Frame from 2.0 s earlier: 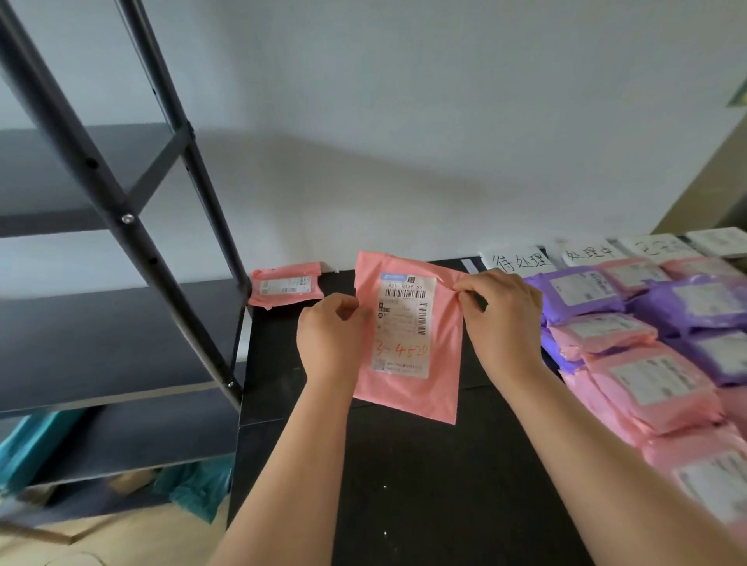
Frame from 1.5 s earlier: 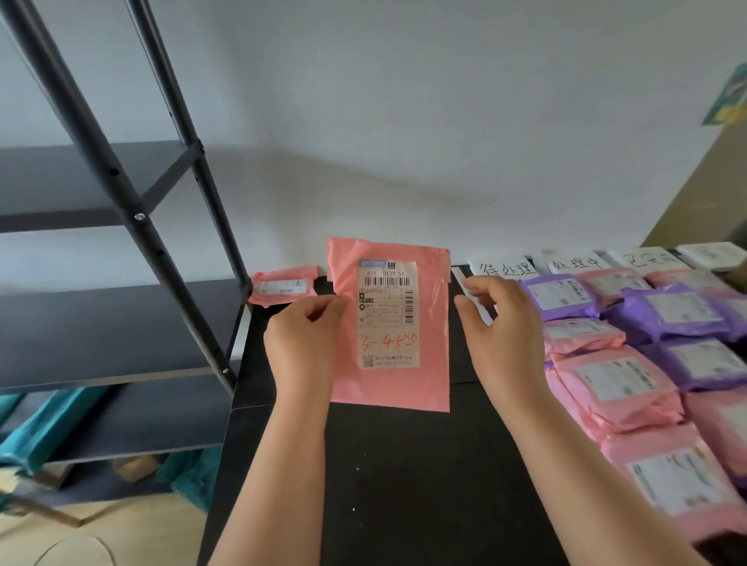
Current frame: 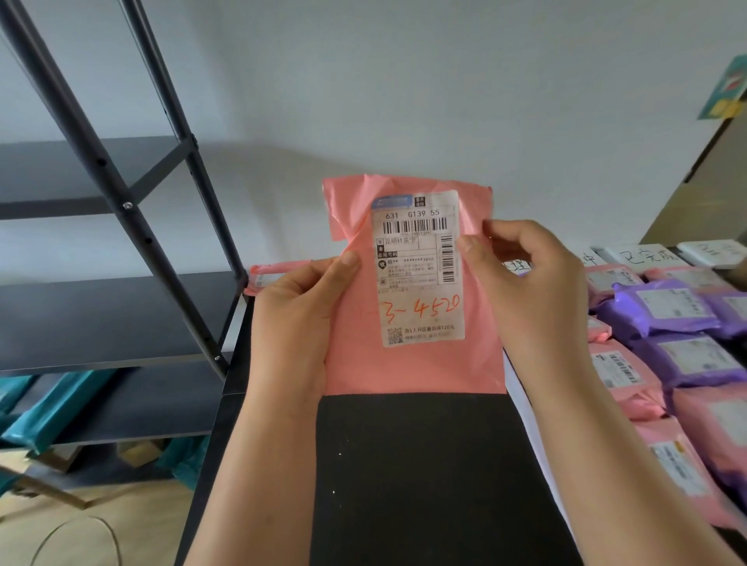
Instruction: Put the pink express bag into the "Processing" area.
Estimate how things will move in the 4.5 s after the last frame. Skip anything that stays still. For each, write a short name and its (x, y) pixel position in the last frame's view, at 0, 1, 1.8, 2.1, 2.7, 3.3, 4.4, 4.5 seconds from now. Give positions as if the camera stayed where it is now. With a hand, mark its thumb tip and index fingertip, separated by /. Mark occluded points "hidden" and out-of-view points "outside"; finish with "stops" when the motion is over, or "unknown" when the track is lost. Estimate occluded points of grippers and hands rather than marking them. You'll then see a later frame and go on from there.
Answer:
pink express bag with orange handwriting on label: (413, 287) (422, 304) (496, 377) (587, 403) outside outside (702, 416) (697, 418)
left hand: (359, 251)/(370, 267) (356, 254)/(367, 266) (485, 311)/(493, 308) (512, 341)/(504, 317) outside outside (741, 415)/(718, 393) (744, 429)/(716, 401)
right hand: (469, 235)/(476, 227) (483, 237)/(483, 264) (562, 334)/(564, 329) (732, 420)/(734, 405) outside outside outside outside

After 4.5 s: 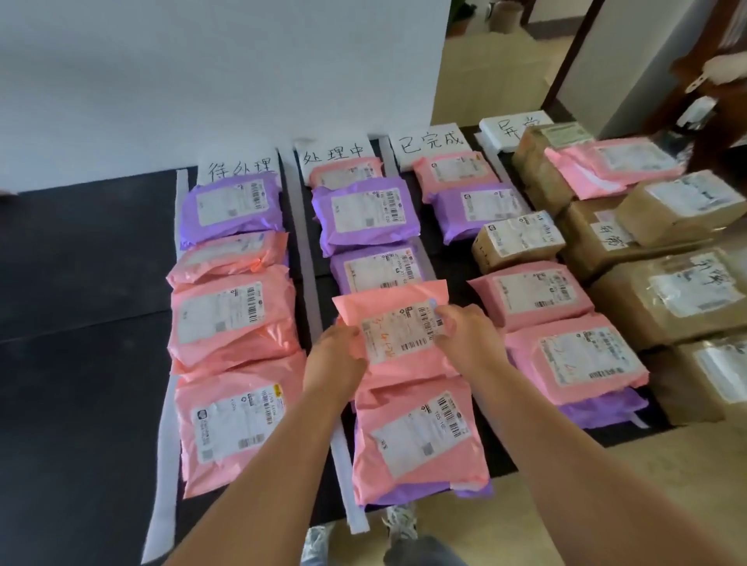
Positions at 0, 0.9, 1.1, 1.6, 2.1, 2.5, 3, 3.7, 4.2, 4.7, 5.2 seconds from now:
pink express bag with orange handwriting on label: (397, 335) (398, 328) (419, 317) stops
left hand: (357, 361)/(356, 330) (279, 358)/(262, 314) (181, 385)/(161, 340) outside outside outside outside outside outside outside outside
right hand: (439, 337)/(436, 313) (367, 320)/(366, 298) (283, 340)/(281, 314) outside outside outside outside outside outside outside outside

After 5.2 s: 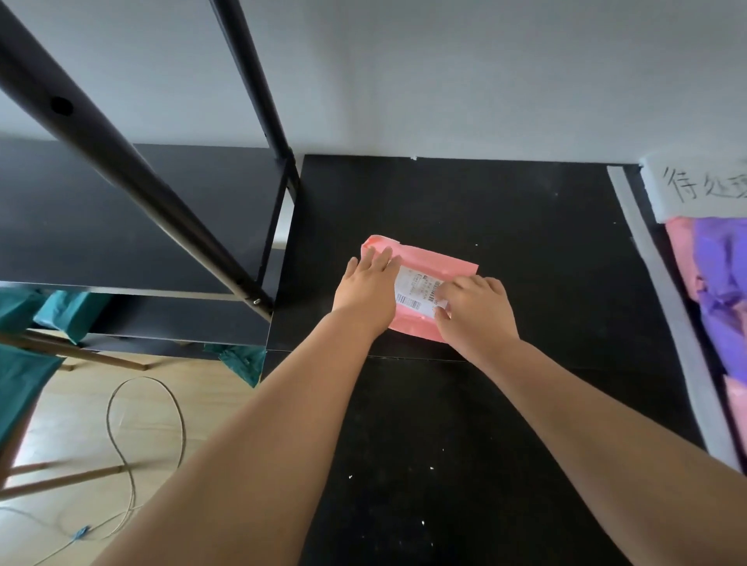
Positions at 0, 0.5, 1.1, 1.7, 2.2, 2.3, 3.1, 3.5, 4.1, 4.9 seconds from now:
pink express bag with yellow-marked label: (418, 289) (417, 295) (416, 310) (413, 324) (445, 338) (457, 340) (541, 477) outside outside hidden
left hand: (377, 287)/(394, 247) (405, 310)/(387, 296) (380, 323)/(388, 296) (380, 333)/(384, 331) (383, 356)/(380, 339) (383, 362)/(383, 343) (467, 469)/(459, 441) (533, 552)/(506, 498) outside unknown
right hand: (441, 300)/(436, 292) (446, 308)/(443, 295) (452, 333)/(452, 312) (443, 326)/(448, 315) (479, 343)/(474, 337) (490, 343)/(483, 340) outside outside outside unknown

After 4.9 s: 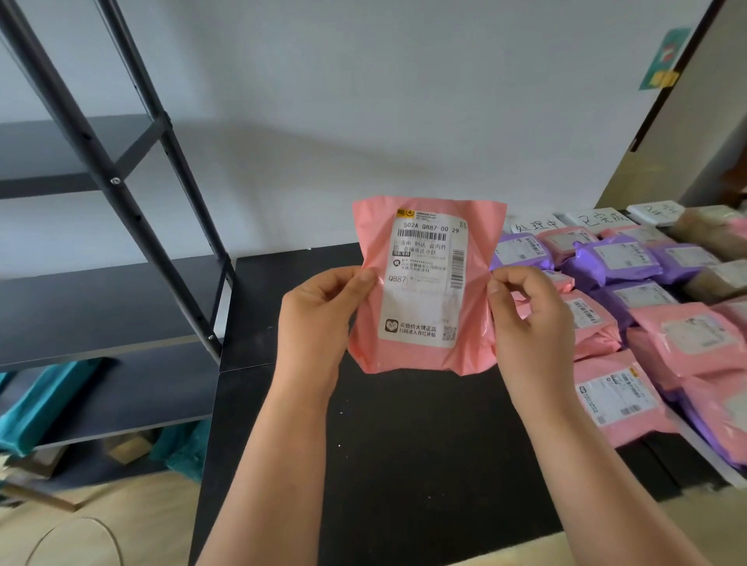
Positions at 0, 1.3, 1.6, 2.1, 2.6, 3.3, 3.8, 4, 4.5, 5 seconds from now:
pink express bag with yellow-marked label: (425, 286) (436, 265) (437, 301) (544, 376) outside outside outside outside outside outside
left hand: (367, 273)/(373, 275) (382, 261)/(392, 262) (397, 264)/(409, 273) (513, 327)/(524, 337) outside outside outside outside outside outside
right hand: (494, 284)/(487, 277) (483, 264)/(482, 265) (475, 273)/(477, 283) (589, 366)/(586, 369) outside outside outside outside outside outside

